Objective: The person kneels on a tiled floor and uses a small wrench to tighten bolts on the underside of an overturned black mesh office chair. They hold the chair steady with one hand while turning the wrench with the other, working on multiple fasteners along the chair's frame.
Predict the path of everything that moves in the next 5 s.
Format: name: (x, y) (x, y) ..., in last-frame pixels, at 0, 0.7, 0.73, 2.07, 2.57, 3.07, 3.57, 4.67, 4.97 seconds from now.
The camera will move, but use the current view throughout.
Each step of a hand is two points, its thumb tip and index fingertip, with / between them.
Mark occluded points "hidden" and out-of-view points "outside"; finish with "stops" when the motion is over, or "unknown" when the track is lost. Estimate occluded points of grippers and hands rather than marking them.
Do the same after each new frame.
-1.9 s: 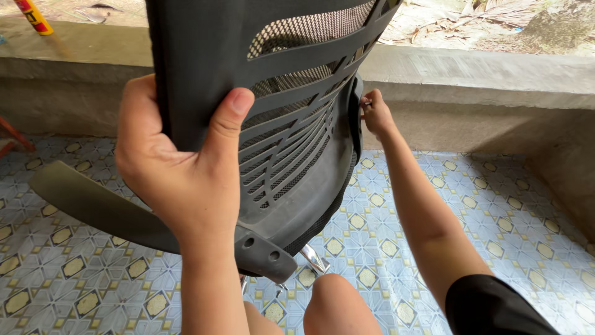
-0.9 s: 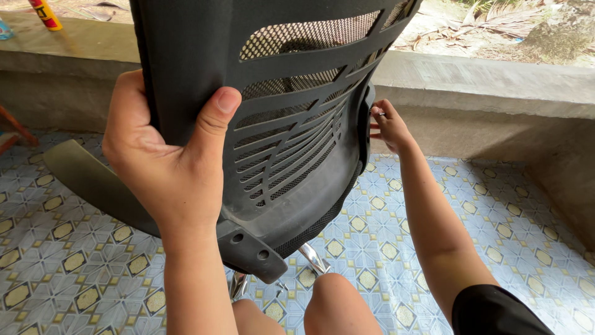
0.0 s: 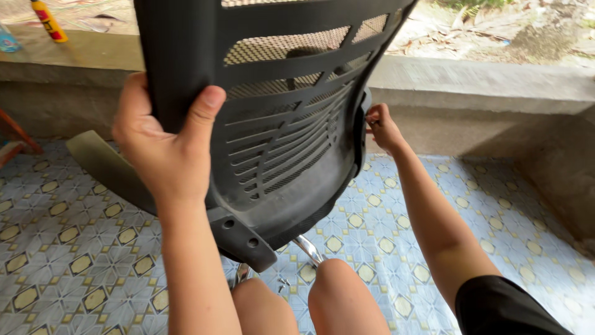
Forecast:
black mesh office chair: (271, 121) (274, 115) (275, 114) (257, 115) (247, 119) (239, 123) (250, 108) (248, 100) (254, 109)
small hex wrench: (376, 123) (372, 119) (372, 118) (373, 127) (376, 156) (376, 155) (385, 151) (378, 149) hidden
left hand: (217, 89)/(181, 93) (201, 93)/(167, 101) (201, 94)/(166, 100) (116, 96)/(93, 80) unknown
right hand: (368, 119)/(371, 115) (374, 117)/(373, 111) (374, 117)/(372, 111) (364, 127)/(367, 122) (368, 152)/(374, 153) (370, 153)/(375, 154) (374, 149)/(379, 148) (370, 146)/(360, 142) (374, 142)/(364, 138)

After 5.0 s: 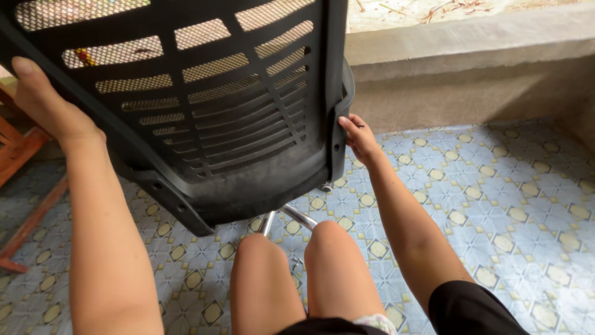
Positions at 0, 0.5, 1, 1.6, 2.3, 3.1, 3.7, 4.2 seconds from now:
black mesh office chair: (209, 102) (214, 112) (214, 114) (217, 116) (221, 115) (222, 113) (214, 117) (214, 122)
left hand: (32, 78)/(55, 67) (69, 99)/(91, 107) (79, 105)/(97, 115) (78, 100)/(92, 118) (70, 72)/(82, 103) (66, 69)/(80, 100) (60, 86)/(76, 110) (118, 134)/(100, 131)
right hand: (342, 118)/(337, 117) (338, 108)/(334, 112) (338, 100)/(334, 107) (341, 102)/(339, 111) (337, 103)/(334, 109) (339, 102)/(338, 108) (336, 102)/(335, 105) (338, 112)/(335, 112)

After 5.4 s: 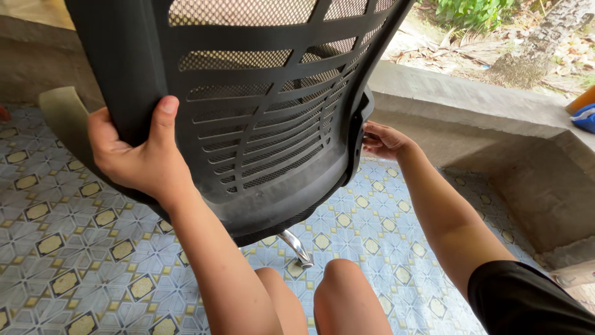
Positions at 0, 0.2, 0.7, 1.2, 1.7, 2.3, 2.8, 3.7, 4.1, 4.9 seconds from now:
black mesh office chair: (256, 107) (260, 106) (269, 109) (242, 86) (263, 97) (264, 101) (265, 105) (267, 105) (260, 104) (247, 104)
left hand: (171, 95)/(136, 113) (177, 100)/(140, 118) (201, 68)/(149, 80) (145, 30)/(100, 51) (197, 57)/(146, 71) (199, 71)/(150, 82) (194, 69)/(147, 81) (189, 72)/(152, 83) (179, 97)/(158, 91) (241, 31)/outside
right hand: (364, 124)/(363, 128) (363, 125)/(361, 128) (364, 126)/(365, 128) (364, 127)/(354, 124) (363, 127)/(356, 131) (363, 127)/(355, 125) (363, 128)/(355, 128) (364, 130)/(357, 134) (365, 132)/(360, 134) (364, 137)/(356, 129)

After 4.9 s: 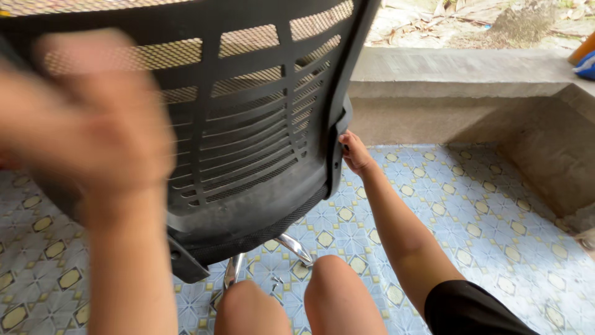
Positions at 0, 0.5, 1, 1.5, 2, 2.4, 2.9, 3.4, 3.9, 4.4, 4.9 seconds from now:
black mesh office chair: (218, 126) (195, 122) (192, 114) (189, 120) (190, 106) (203, 115) (194, 120) (192, 114) (194, 112) (190, 112) (190, 118)
small hex wrench: hidden hidden hidden hidden (341, 168) (343, 158) (347, 156) (346, 157) (342, 153) (340, 165) (348, 154)
left hand: (97, 100)/(59, 56) (328, 99)/(328, 83) (325, 109)/(328, 95) (325, 111)/(322, 95) (334, 120)/(335, 104) (337, 124)/(337, 106) (331, 123)/(332, 108) (330, 123)/(332, 107) (331, 123)/(332, 110) (328, 118)/(330, 105) (326, 122)/(330, 107)
right hand: (342, 139)/(333, 130) (337, 136)/(332, 139) (336, 144)/(329, 138) (337, 144)/(333, 136) (344, 168)/(344, 166) (341, 163)/(346, 160) (339, 156)/(343, 155) (336, 159)/(338, 154) (339, 156)/(349, 152) (331, 166)/(337, 162) (349, 154)/(347, 152)

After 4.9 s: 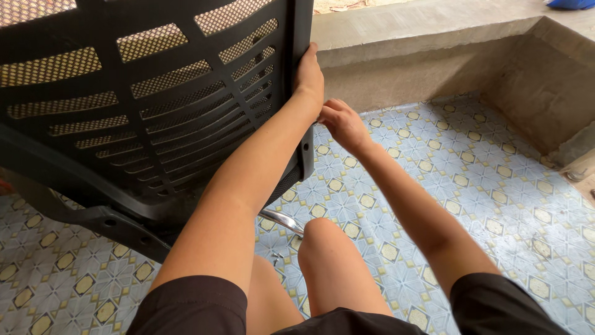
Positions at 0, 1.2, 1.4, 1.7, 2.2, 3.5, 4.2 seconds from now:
small hex wrench: (320, 120) (315, 128) (316, 133) (321, 120) hidden (312, 124) (313, 116)
left hand: (296, 91)/(299, 75) (298, 87)/(298, 73) (298, 86)/(299, 72) (298, 88)/(299, 74) (299, 87)/(297, 70) (304, 110)/(301, 77) (307, 100)/(303, 77)
right hand: (321, 120)/(318, 118) (313, 133)/(319, 131) (315, 136)/(321, 135) (323, 118)/(319, 117) (328, 115)/(320, 115) (320, 122)/(322, 119) (323, 114)/(311, 111)

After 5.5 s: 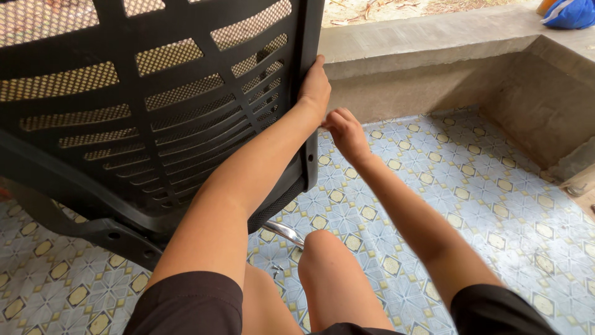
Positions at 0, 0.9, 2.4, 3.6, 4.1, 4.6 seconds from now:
right hand: (327, 127)/(326, 125) (330, 128)/(314, 124) (328, 123)/(317, 120) (322, 131)/(327, 132) (319, 140)/(324, 138) (328, 137)/(325, 135)

